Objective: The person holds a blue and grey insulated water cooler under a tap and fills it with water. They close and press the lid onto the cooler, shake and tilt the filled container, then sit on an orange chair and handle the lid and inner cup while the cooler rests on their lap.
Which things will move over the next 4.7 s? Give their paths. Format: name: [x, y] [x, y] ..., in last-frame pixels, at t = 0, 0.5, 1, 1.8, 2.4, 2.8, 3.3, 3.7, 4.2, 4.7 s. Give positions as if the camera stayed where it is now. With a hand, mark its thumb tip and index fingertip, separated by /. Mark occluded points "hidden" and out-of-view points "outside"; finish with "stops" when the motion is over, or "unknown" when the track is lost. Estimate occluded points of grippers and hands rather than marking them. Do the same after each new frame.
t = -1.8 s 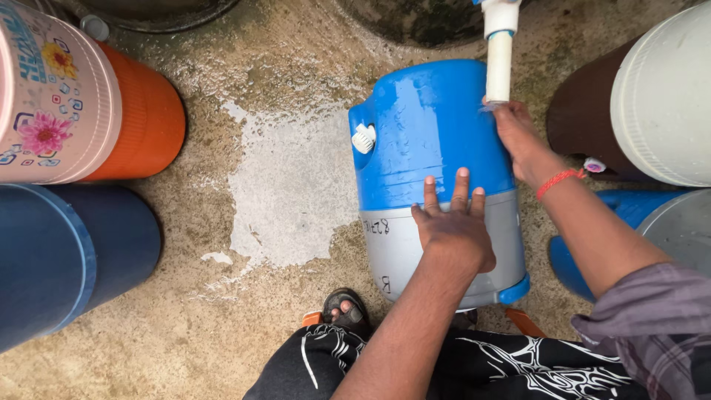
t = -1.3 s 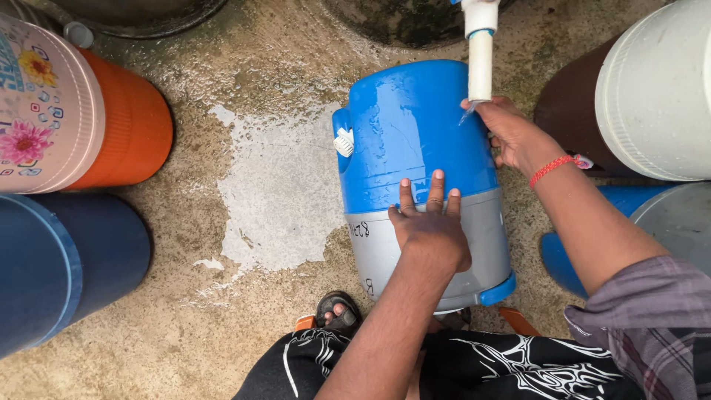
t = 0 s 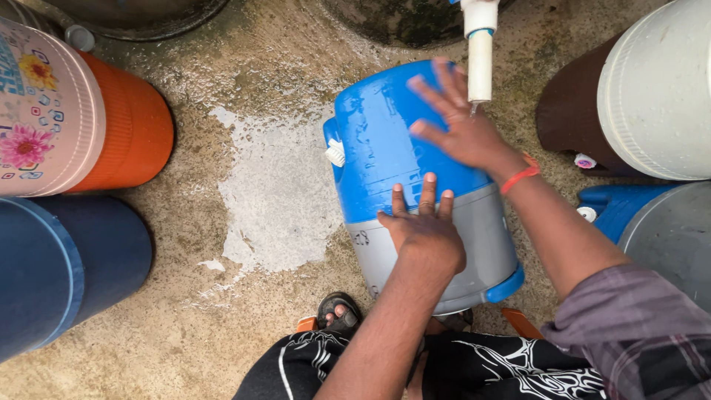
blue and grey water cooler: [420, 187] [421, 190] [423, 187] [448, 181] [447, 179] [453, 178] [494, 166] [475, 168] [436, 180] [404, 189]
left hand: [450, 249]/[445, 193] [436, 255]/[444, 194] [440, 252]/[448, 193] [476, 252]/[474, 198] [455, 269]/[454, 209] [455, 277]/[447, 229] [501, 272]/[486, 217] [474, 254]/[453, 224] [464, 247]/[440, 185] [447, 231]/[398, 189]
right hand: [414, 131]/[413, 84] [394, 111]/[438, 68] [423, 112]/[427, 74] [392, 149]/[388, 106] [483, 85]/[494, 79] [378, 165]/[368, 132] [471, 118]/[517, 51] [428, 132]/[488, 68] [420, 130]/[432, 80] [383, 138]/[429, 93]

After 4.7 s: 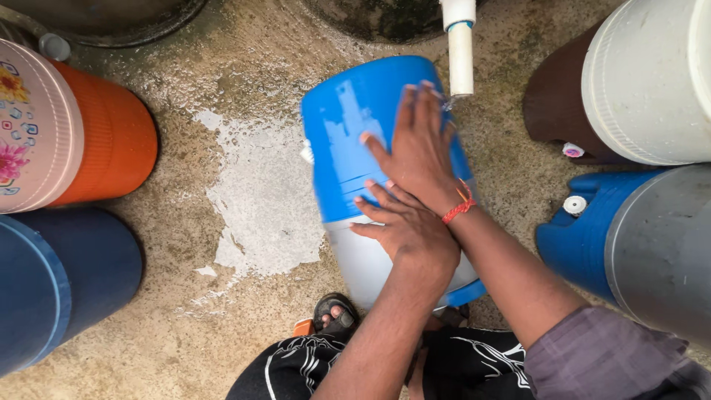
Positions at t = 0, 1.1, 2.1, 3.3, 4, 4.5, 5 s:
blue and grey water cooler: [394, 187] [397, 189] [408, 187] [325, 206] [398, 188] [404, 193] [408, 200]
left hand: [440, 226]/[389, 186] [462, 253]/[414, 187] [434, 173]/[415, 179] [255, 143]/[262, 172] [348, 154]/[314, 155] [419, 237]/[398, 203] [470, 264]/[435, 203]
right hand: [371, 136]/[415, 88] [374, 137]/[372, 89] [432, 94]/[439, 65] [377, 130]/[395, 131] [399, 131]/[453, 112] [444, 215]/[450, 184] [456, 179]/[466, 150]

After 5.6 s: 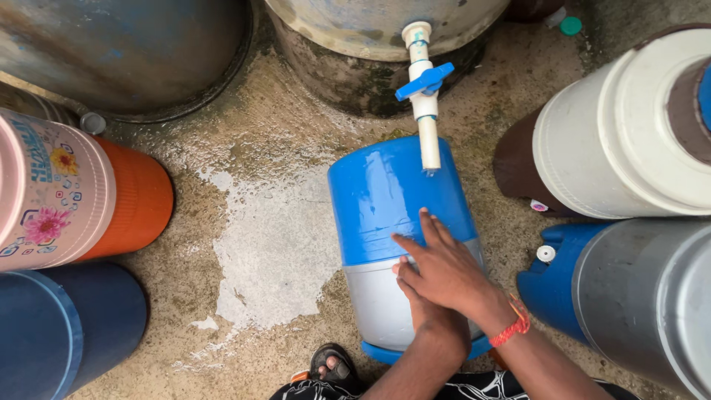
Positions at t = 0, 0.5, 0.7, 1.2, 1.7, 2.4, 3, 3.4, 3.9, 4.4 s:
blue and grey water cooler: [409, 249] [420, 250] [425, 252] [424, 259] [427, 257] [429, 257] [430, 256] [428, 255] [423, 259] [399, 261]
left hand: [456, 317]/[444, 270] [482, 333]/[461, 275] [484, 320]/[471, 278] [499, 323]/[473, 298] [509, 324]/[480, 298] [511, 323]/[484, 294] [512, 322]/[485, 291] [516, 336]/[489, 303] [470, 263]/[456, 247] [401, 236]/[379, 200]
right hand: [399, 263]/[396, 230] [431, 236]/[440, 195] [421, 226]/[428, 189] [410, 224]/[414, 189] [418, 208]/[431, 175] [415, 215]/[428, 180] [416, 212]/[426, 176] [414, 214]/[431, 172] [453, 203]/[478, 180] [413, 245]/[431, 194]

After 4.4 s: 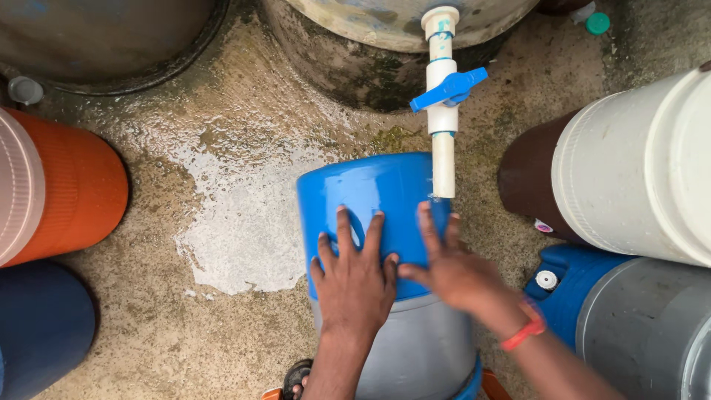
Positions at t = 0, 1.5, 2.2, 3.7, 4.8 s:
blue and grey water cooler: [389, 282] [376, 260] [380, 263] [377, 284] [384, 274]
left hand: [395, 258]/[372, 214] [372, 171]/[334, 132] [338, 183]/[278, 177] [306, 225]/[312, 220] [308, 231]/[305, 219]
right hand: [405, 263]/[428, 206] [343, 386]/[347, 307] [372, 311]/[385, 278] [456, 217]/[439, 216] [492, 226]/[477, 212]

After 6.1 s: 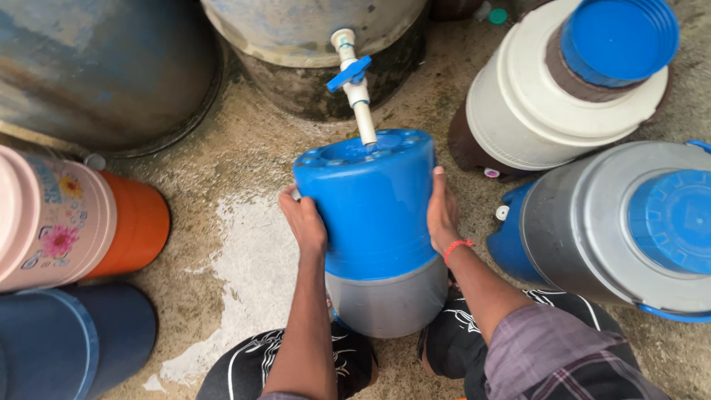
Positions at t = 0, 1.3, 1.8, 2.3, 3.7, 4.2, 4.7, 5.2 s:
blue and grey water cooler: [373, 233] [381, 242] [385, 241] [386, 240] [391, 245] [394, 247] [384, 242] [383, 248]
left hand: [307, 196]/[297, 183] [396, 213]/[381, 163] [404, 223]/[396, 171] [402, 221]/[392, 171] [411, 238]/[404, 186] [404, 240]/[403, 191] [381, 209]/[381, 168] [393, 208]/[375, 174]
right hand: [441, 170]/[438, 175] [370, 160]/[366, 170] [351, 185]/[346, 177] [363, 189]/[358, 186] [370, 200]/[347, 181] [382, 192]/[375, 193] [400, 164]/[408, 183] [388, 241]/[410, 191]

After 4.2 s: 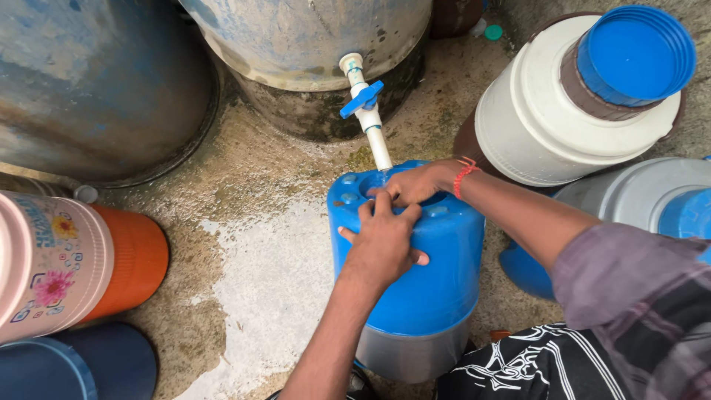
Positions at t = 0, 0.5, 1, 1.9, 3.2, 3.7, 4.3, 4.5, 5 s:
blue and grey water cooler: [409, 271] [399, 268] [400, 275] [403, 275] [405, 284] [408, 280] [402, 286] stops
left hand: [423, 267]/[418, 215] [396, 235]/[394, 192] [408, 233]/[387, 197] [358, 184]/[356, 174] [356, 186]/[362, 187] [341, 185]/[338, 184] [344, 174]/[361, 178] [349, 179]/[361, 185] [362, 188]/[355, 193]
right hand: [392, 214]/[383, 214] [412, 185]/[418, 204] [406, 268]/[423, 213] [413, 271]/[432, 225] [398, 286]/[424, 259] [398, 285]/[421, 254] [393, 289]/[413, 264] [391, 292]/[410, 268] [391, 301]/[410, 277]

